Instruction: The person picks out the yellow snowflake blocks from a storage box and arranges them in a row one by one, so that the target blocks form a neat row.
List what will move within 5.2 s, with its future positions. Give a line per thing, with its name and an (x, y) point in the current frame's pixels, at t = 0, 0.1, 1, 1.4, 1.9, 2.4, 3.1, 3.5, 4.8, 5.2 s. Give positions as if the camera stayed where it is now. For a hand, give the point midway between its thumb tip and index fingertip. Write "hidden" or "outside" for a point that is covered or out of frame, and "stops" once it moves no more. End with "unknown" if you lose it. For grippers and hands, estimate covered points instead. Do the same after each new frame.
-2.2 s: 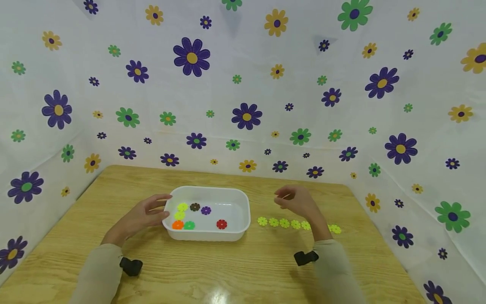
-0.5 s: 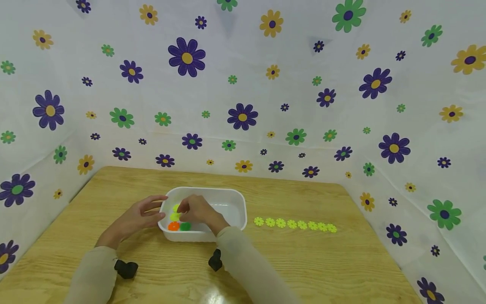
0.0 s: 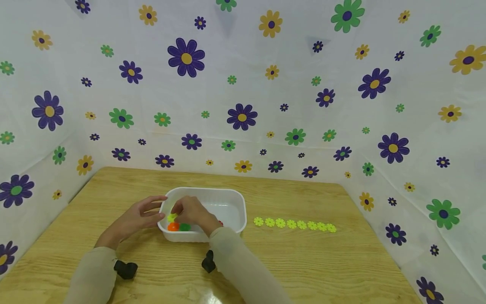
yellow snowflake block: (172, 218) (171, 218) (170, 221) (180, 213) (188, 209) (197, 206) (222, 202) (237, 203) (302, 207) (313, 210)
right hand: (177, 215) (177, 216) (176, 218) (184, 212) (191, 207) (200, 203) (224, 199) (238, 199) (302, 203) (313, 205)

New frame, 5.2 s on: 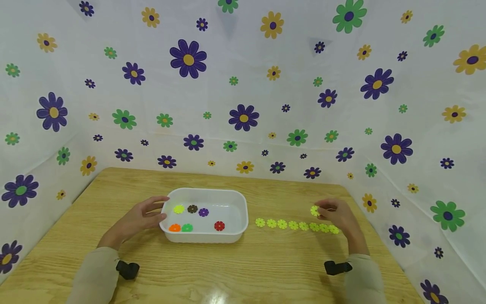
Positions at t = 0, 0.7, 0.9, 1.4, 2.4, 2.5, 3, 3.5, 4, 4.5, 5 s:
yellow snowflake block: (315, 211) (332, 216) (335, 218) (341, 222) (344, 229) stops
right hand: (315, 206) (332, 213) (337, 214) (343, 218) (346, 225) (346, 225) (346, 222) (327, 210) (289, 203) (258, 199) (240, 198)

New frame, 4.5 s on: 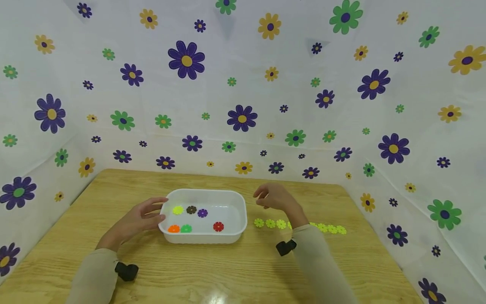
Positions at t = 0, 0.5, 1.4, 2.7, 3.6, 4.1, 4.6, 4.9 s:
yellow snowflake block: (178, 210) (178, 210) (178, 210) (177, 209) (172, 216) (178, 216) (192, 210) (201, 210)
right hand: (257, 199) (239, 198) (206, 202) (181, 206) (178, 213) (181, 212) (195, 206) (203, 205)

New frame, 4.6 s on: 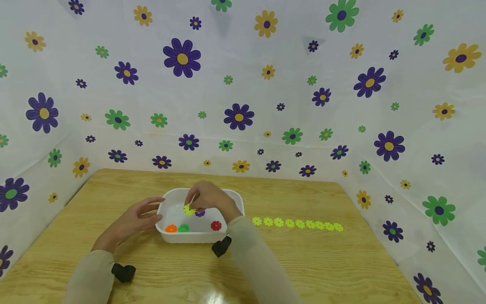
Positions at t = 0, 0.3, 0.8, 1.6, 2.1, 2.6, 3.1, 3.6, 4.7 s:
yellow snowflake block: (189, 209) (198, 209) (212, 210) (231, 211) (246, 211) (257, 211) (267, 213) (276, 215) (316, 220)
right hand: (192, 205) (200, 204) (213, 206) (233, 206) (247, 206) (257, 206) (268, 207) (276, 209) (316, 216)

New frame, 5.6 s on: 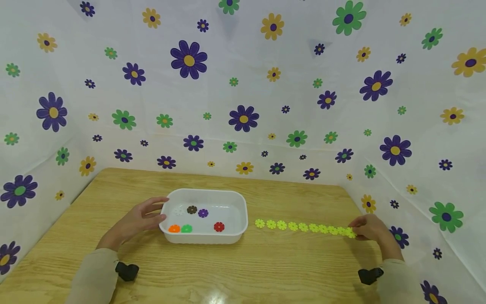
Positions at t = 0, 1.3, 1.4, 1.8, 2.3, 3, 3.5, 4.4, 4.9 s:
right hand: (350, 226) (352, 228) (352, 228) (351, 228) (352, 223) (319, 208) (316, 208) (312, 208) (311, 209)

